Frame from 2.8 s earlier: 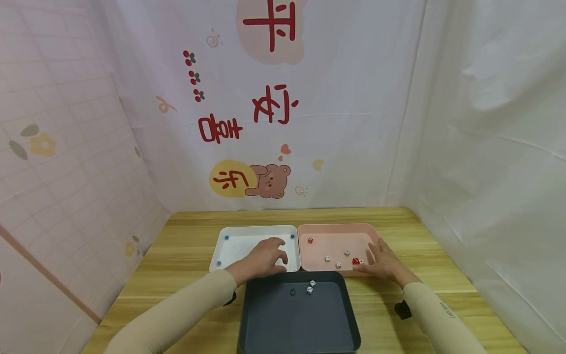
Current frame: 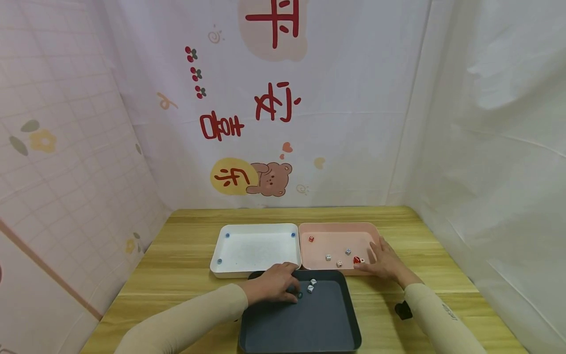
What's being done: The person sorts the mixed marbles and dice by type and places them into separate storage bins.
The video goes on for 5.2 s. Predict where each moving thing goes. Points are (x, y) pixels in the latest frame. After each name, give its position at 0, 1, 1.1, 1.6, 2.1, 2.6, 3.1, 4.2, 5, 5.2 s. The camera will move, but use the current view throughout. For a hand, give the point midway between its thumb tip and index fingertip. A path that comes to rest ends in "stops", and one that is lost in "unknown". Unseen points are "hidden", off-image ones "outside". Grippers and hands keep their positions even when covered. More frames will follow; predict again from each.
green glass marble: (300, 295) (291, 271) (288, 261) (275, 247) (286, 242) stops
left hand: (298, 299) (292, 274) (289, 264) (274, 252) (275, 245) (278, 251) (273, 259) (247, 299) unknown

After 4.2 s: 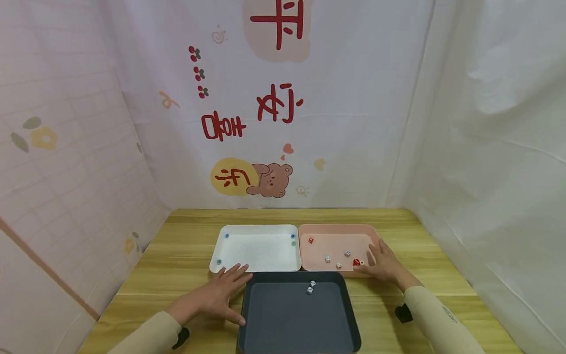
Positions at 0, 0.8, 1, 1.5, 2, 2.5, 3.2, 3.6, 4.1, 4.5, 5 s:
white die: (310, 290) (310, 290) (310, 290) (310, 290) (310, 290) (310, 290) (309, 289) (309, 290) (310, 279) (317, 264) (331, 254)
right hand: (366, 257) (365, 257) (365, 257) (349, 258) (325, 272) (313, 292) (311, 293) (310, 295) (312, 283) (319, 267) (333, 255)

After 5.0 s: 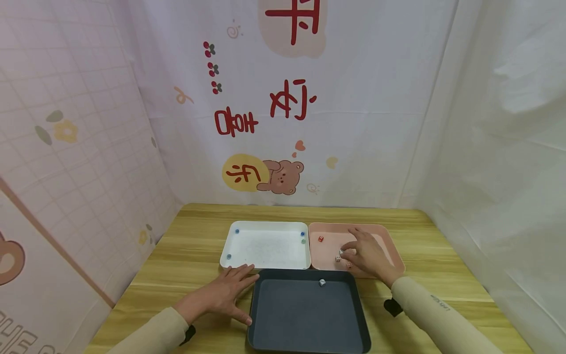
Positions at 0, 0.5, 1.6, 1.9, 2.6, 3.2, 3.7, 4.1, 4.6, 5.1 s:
white die: (341, 254) (355, 253) hidden hidden hidden hidden (359, 268) stops
white die: (322, 282) (322, 282) (322, 282) (322, 282) (322, 283) (322, 283) (323, 286) (323, 287) (327, 271) (342, 257)
right hand: (343, 255) (357, 256) (344, 257) (333, 263) (323, 283) (323, 287) (325, 289) (324, 290) (328, 273) (344, 259)

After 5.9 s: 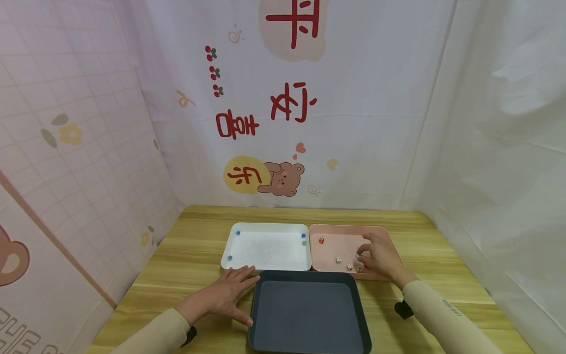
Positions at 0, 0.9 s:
white die: (358, 256) (354, 268)

